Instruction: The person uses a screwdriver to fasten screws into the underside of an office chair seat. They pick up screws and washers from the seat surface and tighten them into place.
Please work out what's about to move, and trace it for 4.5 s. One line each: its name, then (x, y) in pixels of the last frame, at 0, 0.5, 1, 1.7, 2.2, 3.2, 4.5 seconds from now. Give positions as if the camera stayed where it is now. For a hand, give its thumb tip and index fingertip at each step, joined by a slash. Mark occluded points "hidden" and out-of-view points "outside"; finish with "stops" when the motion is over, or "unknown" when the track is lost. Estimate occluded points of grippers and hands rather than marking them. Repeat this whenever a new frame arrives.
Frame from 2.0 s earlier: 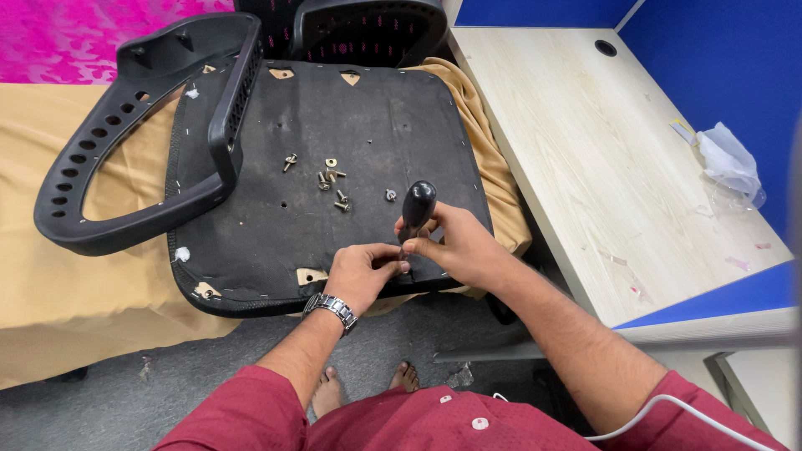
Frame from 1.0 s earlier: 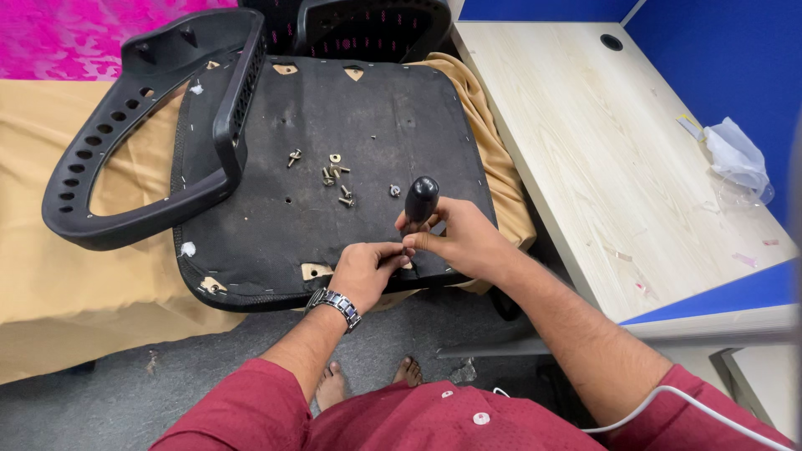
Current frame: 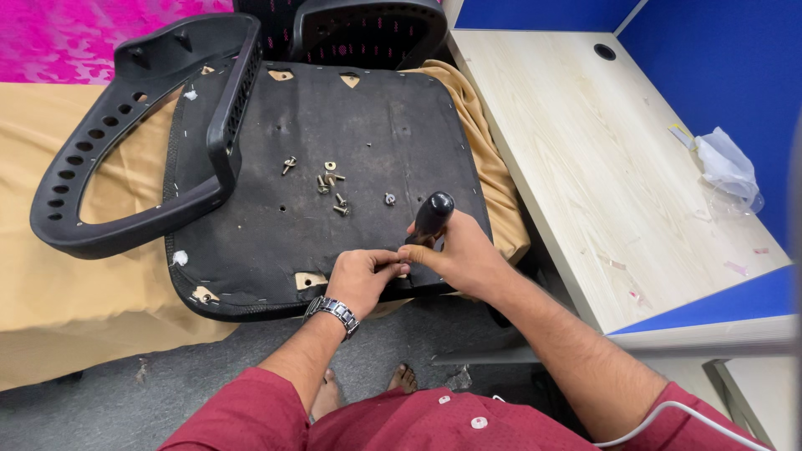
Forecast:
black-handled screwdriver: (430, 220) (422, 216) (425, 220) (417, 214) (431, 186) (383, 172) (276, 181)
left hand: (405, 267)/(403, 258) (403, 266)/(404, 257) (404, 269)/(404, 258) (402, 264)/(404, 256) (403, 269)/(399, 251) (321, 309)/(320, 295) (230, 286)/(222, 275)
right hand: (402, 254)/(415, 236) (404, 253)/(404, 234) (401, 257)/(412, 238) (404, 251)/(402, 229) (410, 217)/(410, 205) (370, 191)/(372, 182) (260, 192)/(266, 199)

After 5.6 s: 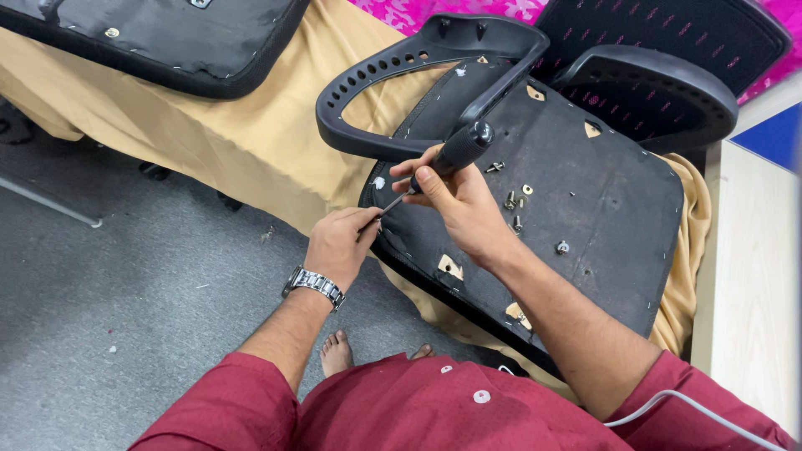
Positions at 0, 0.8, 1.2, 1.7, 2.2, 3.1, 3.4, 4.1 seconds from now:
black-handled screwdriver: (445, 160) (428, 167) (431, 163) (424, 151) (422, 149) (414, 155) (407, 156) (406, 160)
right hand: (421, 169)/(415, 167) (394, 196)/(392, 177) (397, 193)/(396, 163) (400, 186)/(392, 159) (396, 185)/(396, 164) (386, 193)/(386, 175) stops

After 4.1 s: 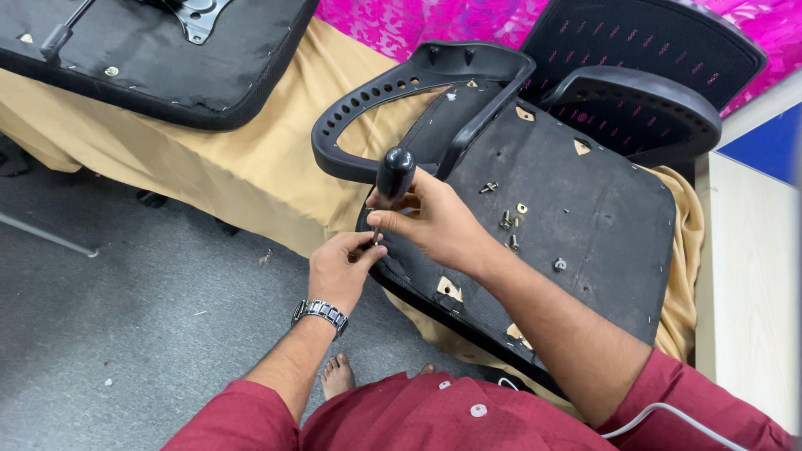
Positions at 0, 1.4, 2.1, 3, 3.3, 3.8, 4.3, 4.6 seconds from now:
black-handled screwdriver: (393, 182) (411, 177) (407, 183) (409, 178) (411, 180) (415, 183) (414, 177) (414, 184)

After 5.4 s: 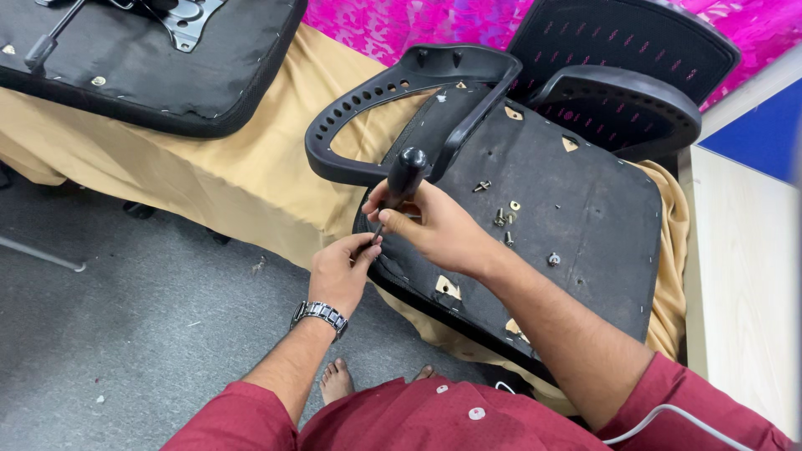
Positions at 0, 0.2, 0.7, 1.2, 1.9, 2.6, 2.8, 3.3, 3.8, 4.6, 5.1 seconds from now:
black-handled screwdriver: (402, 180) (406, 183) (406, 182) (411, 189) stops
right hand: (380, 217)/(372, 203) (378, 217)/(381, 205) (380, 219)/(370, 206) (379, 221)/(376, 212) (380, 224)/(377, 208) (383, 221)/(386, 205) (382, 222)/(379, 208) (379, 222)/(384, 213) (385, 221)/(378, 208) (387, 220)/(391, 205) (385, 221)/(379, 208)

